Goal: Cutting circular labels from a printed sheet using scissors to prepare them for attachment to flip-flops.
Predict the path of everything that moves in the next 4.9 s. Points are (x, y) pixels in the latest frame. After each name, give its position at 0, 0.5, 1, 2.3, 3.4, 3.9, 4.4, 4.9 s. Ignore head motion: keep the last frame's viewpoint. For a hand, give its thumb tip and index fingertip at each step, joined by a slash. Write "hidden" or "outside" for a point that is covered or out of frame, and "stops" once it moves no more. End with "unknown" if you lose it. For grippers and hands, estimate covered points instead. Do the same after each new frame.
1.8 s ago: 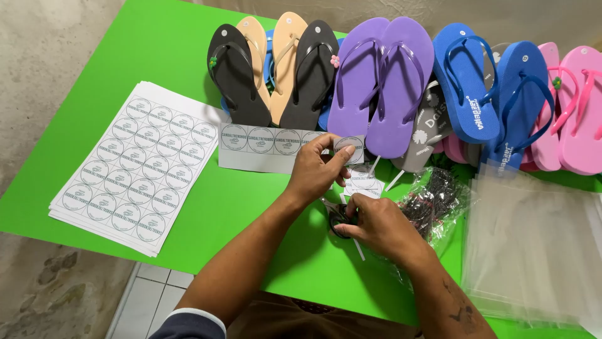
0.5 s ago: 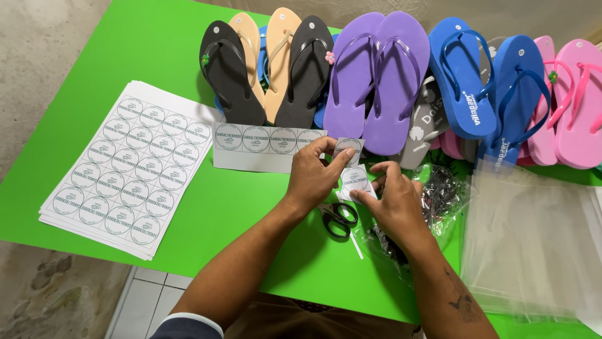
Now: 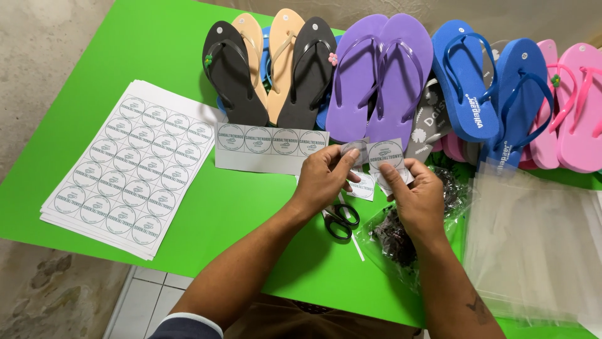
strip of printed labels: (270, 149) (270, 149) (270, 149) (270, 149) (286, 138) (272, 145) (307, 158) (310, 146)
small stack of cut labels: (355, 153) (373, 165) (356, 151) (369, 166) (339, 178) (320, 181) stops
square cut label: (387, 158) (406, 163) hidden hidden hidden hidden hidden hidden
left hand: (358, 151)/(361, 161) (371, 170)/(370, 169) (354, 158)/(350, 150) (367, 170)/(370, 163) (267, 122)/(273, 121) (252, 117)/(254, 116) (297, 131)/(300, 115) (291, 110)/(279, 99)
right hand: (382, 166)/(384, 172) (415, 157)/(409, 164) (359, 194)/(373, 179) (386, 165)/(386, 153) (349, 175)/(356, 163) (326, 170)/(337, 157) (330, 230)/(343, 212) (337, 223)/(348, 209)

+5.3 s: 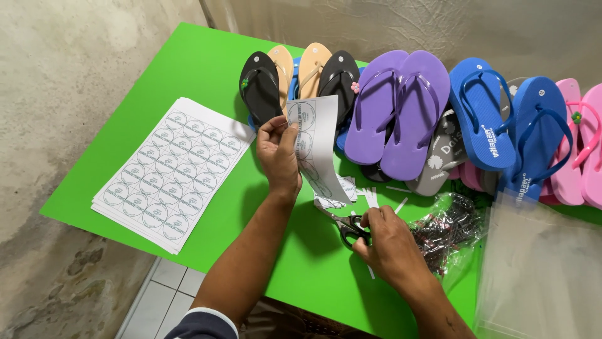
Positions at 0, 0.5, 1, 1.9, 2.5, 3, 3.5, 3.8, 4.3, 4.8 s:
black-handled scissors: (349, 227) (346, 238) (384, 204) (434, 190) (436, 200) (426, 197) (421, 195) (398, 207) (382, 211) (378, 211)
strip of printed labels: (318, 146) (313, 145) (315, 143) (362, 161) (356, 148) (354, 147) (351, 144) (336, 137) (332, 137) (352, 149)
left hand: (293, 124)/(283, 121) (290, 125)/(280, 122) (292, 127)/(279, 124) (377, 180)/(369, 188) (370, 164)/(374, 171) (369, 164)/(370, 172) (369, 160)/(371, 172) (359, 153)/(364, 162) (358, 152)/(358, 156) (373, 168)/(373, 170)
right hand: (358, 244)/(365, 228) (366, 242)/(363, 230) (399, 214)/(397, 202) (413, 180)/(434, 172) (423, 198)/(417, 175) (408, 199)/(398, 184) (402, 196)/(388, 186) (390, 204)/(371, 209) (371, 214)/(366, 233) (369, 210)/(366, 236)

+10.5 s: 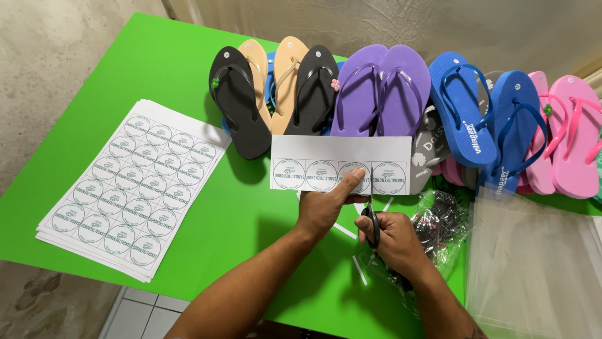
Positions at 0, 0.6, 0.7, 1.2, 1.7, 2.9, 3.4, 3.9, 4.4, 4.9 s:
black-handled scissors: (372, 213) (375, 209) (375, 207) (374, 207) (374, 209) (377, 209) (383, 207) stops
strip of printed labels: (340, 165) (346, 167) (347, 167) (346, 168) (346, 168) (350, 169) (353, 174) stops
left hand: (361, 178)/(354, 174) (367, 174)/(358, 185) (365, 179)/(357, 183) (368, 179)/(356, 183) (368, 181)/(352, 174) (376, 178)/(357, 195) (372, 193)/(357, 197) (369, 197)/(358, 186) (370, 199)/(359, 183) (367, 199)/(359, 190)
right hand: (356, 216)/(360, 243) (362, 212)/(362, 240) (362, 212)/(363, 240) (359, 212)/(363, 240) (359, 213)/(363, 240) (362, 211)/(364, 239) (366, 210)/(368, 235) (365, 209)/(367, 234) (364, 208)/(367, 236) (370, 206)/(370, 235)

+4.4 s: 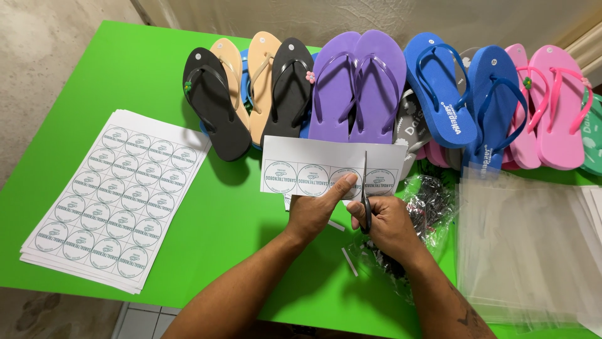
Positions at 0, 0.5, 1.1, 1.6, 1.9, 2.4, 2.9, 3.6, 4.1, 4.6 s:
black-handled scissors: (364, 198) (368, 196) (368, 196) (369, 196) (372, 195) (367, 197) (392, 185) (418, 175) (405, 178) (413, 182)
strip of printed labels: (330, 168) (335, 170) (334, 171) (335, 172) (335, 173) (324, 173) (267, 165) (234, 179) (212, 187) (212, 187)
single label with blank margin: hidden hidden hidden hidden hidden (385, 174) (370, 176) (371, 179) (370, 179) (364, 180)
left hand: (352, 191)/(341, 175) (349, 191)/(343, 182) (349, 195)/(344, 187) (355, 192)/(352, 184) (350, 197)/(351, 194) (350, 191)/(352, 197) (305, 161)/(321, 167) (256, 156)/(300, 164) (252, 159)/(305, 177) (361, 183)/(350, 171)
right hand: (346, 201)/(352, 228) (352, 198)/(356, 226) (351, 197)/(354, 226) (353, 198)/(355, 226) (357, 194)/(357, 225) (352, 192)/(355, 228) (394, 176)/(369, 199) (388, 169)/(409, 168) (376, 177)/(402, 169) (377, 180)/(399, 169)

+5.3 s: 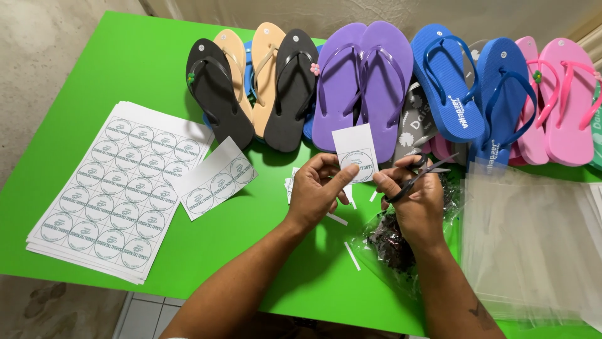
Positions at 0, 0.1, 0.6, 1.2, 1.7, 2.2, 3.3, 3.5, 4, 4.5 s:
black-handled scissors: (417, 175) (416, 175) (421, 177) (413, 178) (361, 201) (355, 205) (358, 201) stops
single label with blank margin: (356, 154) (354, 155) (365, 173) (350, 149) (337, 142) (337, 142) (352, 155) stops
left hand: (355, 167)/(347, 168) (359, 172)/(351, 172) (350, 166)/(345, 169) (341, 157)/(335, 165) (325, 150)/(323, 155) (325, 152)/(324, 161) (343, 161)/(339, 169) stops
right hand: (377, 175)/(397, 165) (376, 175)/(396, 165) (385, 172)/(408, 163) (398, 171)/(384, 169) (351, 200)/(352, 228) (348, 210)/(345, 229) (350, 198)/(349, 231) stops

